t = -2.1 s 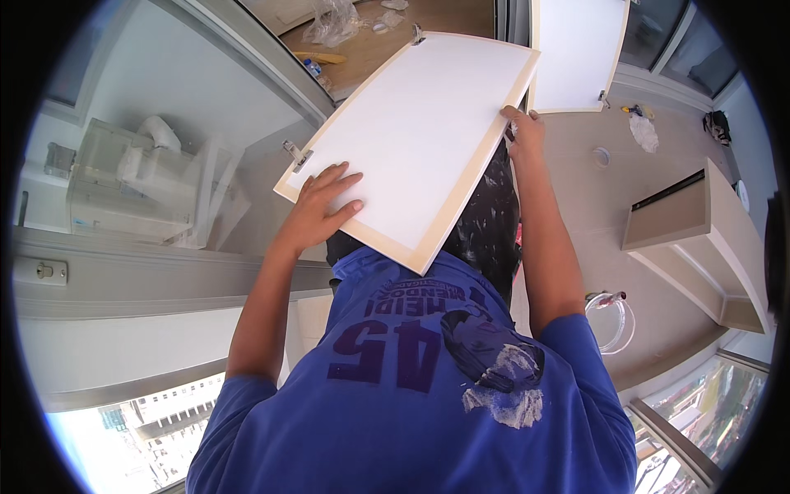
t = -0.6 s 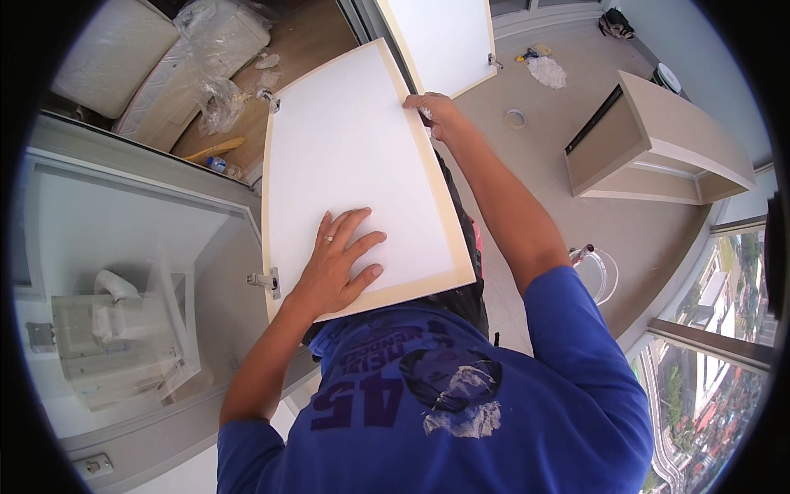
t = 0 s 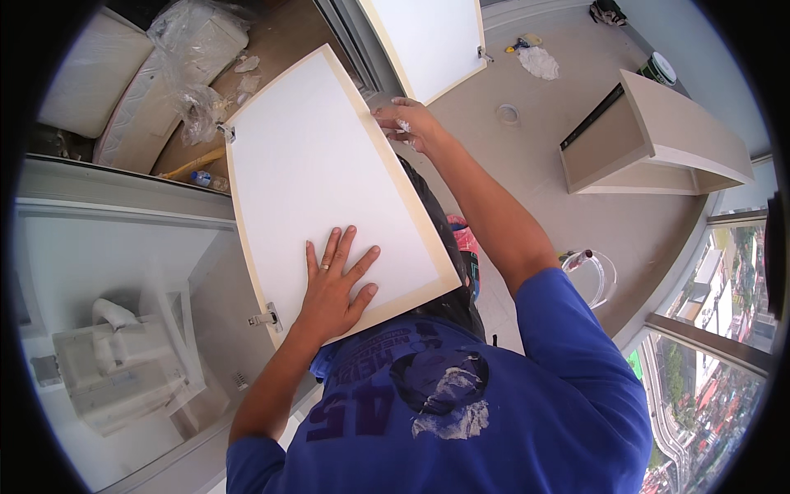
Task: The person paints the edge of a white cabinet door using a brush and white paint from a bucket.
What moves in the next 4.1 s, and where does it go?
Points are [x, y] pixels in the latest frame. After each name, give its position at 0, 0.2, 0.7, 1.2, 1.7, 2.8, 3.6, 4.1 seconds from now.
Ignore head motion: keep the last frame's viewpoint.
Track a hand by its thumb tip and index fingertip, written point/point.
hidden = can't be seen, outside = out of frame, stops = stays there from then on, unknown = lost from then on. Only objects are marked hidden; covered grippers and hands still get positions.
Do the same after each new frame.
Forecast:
white cabinet door with taped edges: [323, 198] [307, 215] [317, 199] [316, 198] [309, 196] [309, 198] [309, 206] [309, 211]
thin wooden paintbrush: [395, 107] [451, 134] [628, 289] [599, 253] [554, 218] [514, 213] [497, 215] [496, 209]
bucket of white paint: [580, 280] [580, 280] [580, 280] [570, 269] [516, 223] [475, 217] stops
left hand: [372, 285]/[374, 250] [352, 286]/[351, 254] [348, 281]/[346, 243] [352, 287]/[352, 250] [361, 278]/[356, 244] [345, 273]/[344, 239] unknown
right hand: [374, 116]/[393, 104] [440, 133]/[432, 127] [631, 278]/[625, 275] [587, 256]/[593, 260] [536, 225]/[547, 235] [509, 193]/[506, 216] [491, 216]/[491, 215] [490, 217]/[491, 217]

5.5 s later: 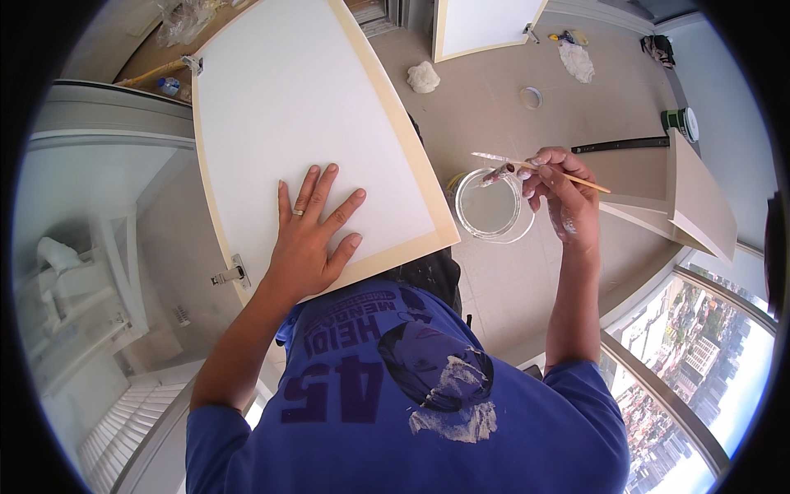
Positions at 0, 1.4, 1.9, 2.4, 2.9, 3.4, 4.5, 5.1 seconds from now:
thin wooden paintbrush: [541, 169] [481, 83] [476, 71] [473, 64] [483, 80] [486, 90] [476, 79] [476, 79]
right hand: [542, 167]/[535, 158] [460, 85]/[449, 94] [457, 71]/[444, 77] [453, 63]/[441, 69] [463, 84]/[455, 93] [463, 93]/[454, 98] [454, 84]/[446, 86] [454, 83]/[447, 86]

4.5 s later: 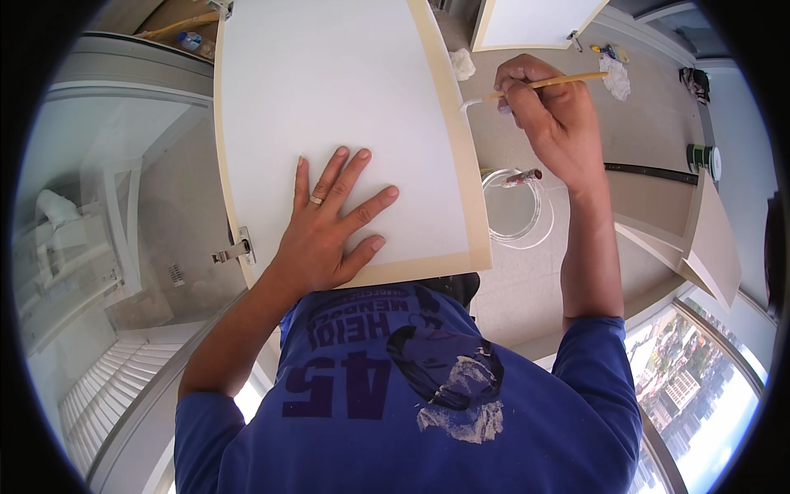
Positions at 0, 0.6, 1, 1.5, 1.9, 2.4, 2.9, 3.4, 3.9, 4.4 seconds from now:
white cabinet door with taped edges: hidden [341, 126] [338, 124] [350, 98] [352, 94] [356, 96] [359, 93] [360, 109] [357, 133] [356, 132]
thin wooden paintbrush: [535, 85] [535, 85] [548, 101] [585, 146] [481, 58] [490, 92] [521, 151] [514, 205] [501, 188] [500, 190]
right hand: [511, 85]/[501, 84] [512, 84]/[502, 85] [526, 96]/[512, 96] [583, 133]/[561, 120] [488, 55]/[457, 26] [498, 92]/[472, 56] [530, 162]/[504, 114] [509, 204]/[504, 199] [495, 185]/[495, 184] [493, 190]/[494, 193]

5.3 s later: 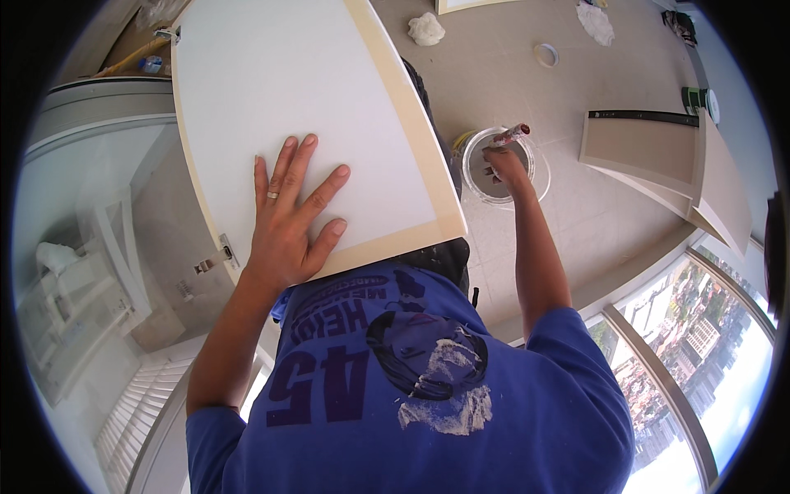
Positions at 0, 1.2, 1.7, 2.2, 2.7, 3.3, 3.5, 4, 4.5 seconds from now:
thin wooden paintbrush: [496, 151] [556, 159] [516, 62] [505, 53] [507, 62] [499, 49] [503, 60] [494, 58] [509, 75]
right hand: [484, 152]/[484, 155] [553, 159]/[537, 145] [477, 64]/[465, 65] [464, 62]/[454, 63] [469, 77]/[463, 79] [459, 57]/[453, 61] [465, 71]/[458, 73] [453, 68]/[445, 62] [465, 81]/[451, 76]

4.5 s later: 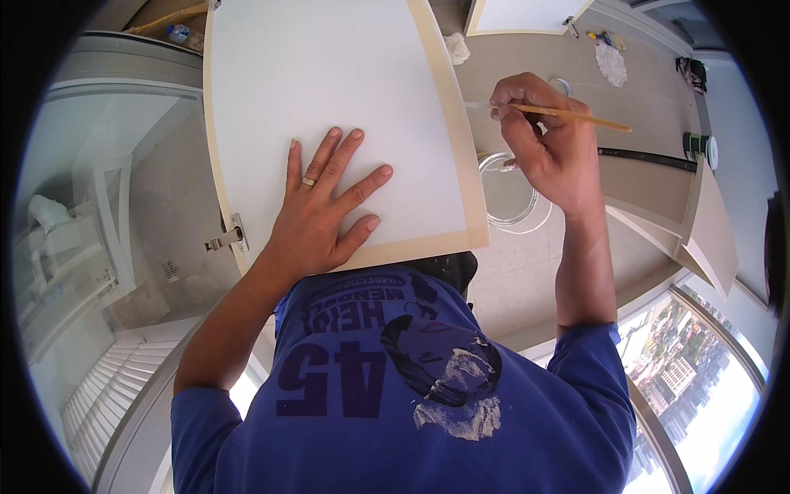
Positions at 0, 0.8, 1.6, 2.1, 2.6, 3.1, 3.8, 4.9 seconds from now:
thin wooden paintbrush: [548, 111] [551, 88] [504, 174] [518, 188] [535, 206] [537, 234] [547, 225] [547, 106]
right hand: [510, 109]/[498, 102] [519, 89]/[510, 81] [497, 175]/[496, 174] [495, 176]/[497, 177] [526, 203]/[519, 199] [532, 234]/[524, 227] [538, 223]/[532, 223] [513, 110]/[505, 106]

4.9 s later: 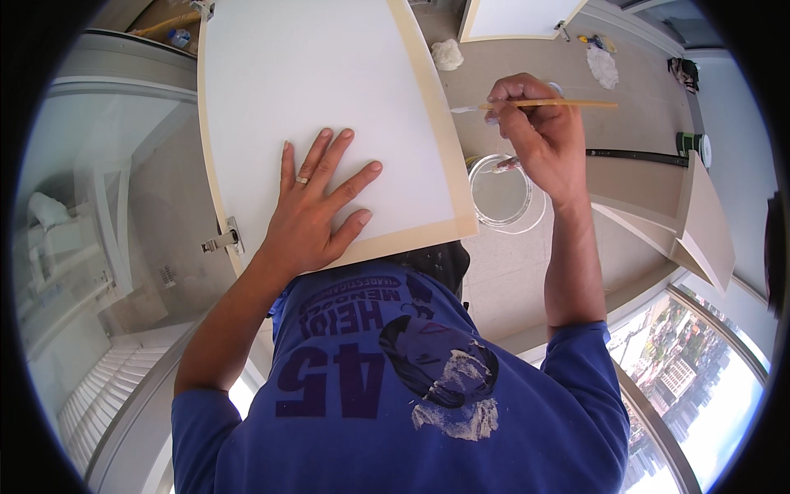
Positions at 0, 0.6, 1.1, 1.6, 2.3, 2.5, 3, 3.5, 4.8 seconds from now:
thin wooden paintbrush: [535, 103] [532, 103] [528, 99] [525, 88] [525, 86] [525, 89] [542, 129] [533, 108] [528, 78]
right hand: [501, 108]/[494, 104] [500, 112]/[493, 108] [497, 106]/[488, 102] [493, 95]/[485, 90] [491, 93]/[483, 86] [489, 93]/[483, 87] [509, 140]/[500, 134] [498, 117]/[492, 109] [492, 85]/[482, 76]

